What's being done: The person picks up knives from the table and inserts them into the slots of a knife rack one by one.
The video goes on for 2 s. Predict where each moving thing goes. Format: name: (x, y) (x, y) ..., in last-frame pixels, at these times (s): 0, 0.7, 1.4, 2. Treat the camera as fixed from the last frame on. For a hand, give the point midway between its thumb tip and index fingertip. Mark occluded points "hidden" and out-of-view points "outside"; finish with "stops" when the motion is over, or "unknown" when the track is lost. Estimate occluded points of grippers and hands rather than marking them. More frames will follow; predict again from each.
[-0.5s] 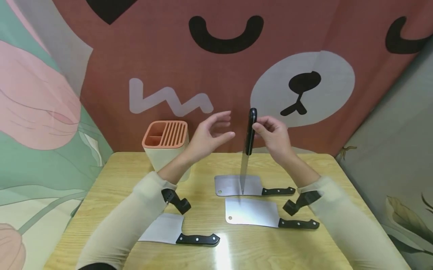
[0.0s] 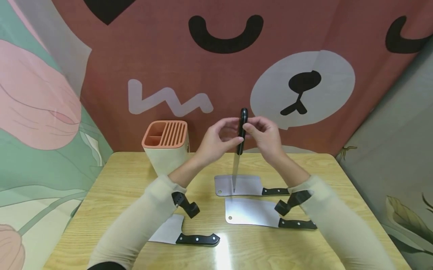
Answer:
steel cleaver with black handle: (239, 154) (237, 154) (233, 150) (223, 140)
left hand: (243, 129) (242, 132) (238, 129) (227, 116)
right hand: (245, 124) (242, 124) (244, 123) (250, 133)

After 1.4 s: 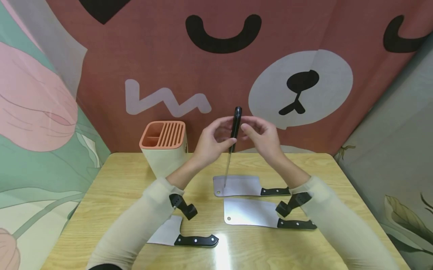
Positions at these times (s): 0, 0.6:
steel cleaver with black handle: (231, 150) (221, 139)
left hand: (237, 129) (225, 116)
right hand: (243, 122) (248, 132)

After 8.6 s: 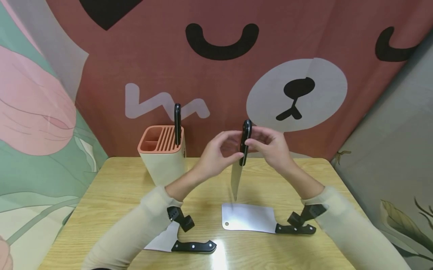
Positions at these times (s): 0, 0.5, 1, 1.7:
steel cleaver with black handle: (241, 163) (238, 163) (238, 164) (229, 158)
left hand: (245, 144) (244, 144) (244, 144) (237, 138)
right hand: (247, 135) (245, 135) (245, 135) (253, 147)

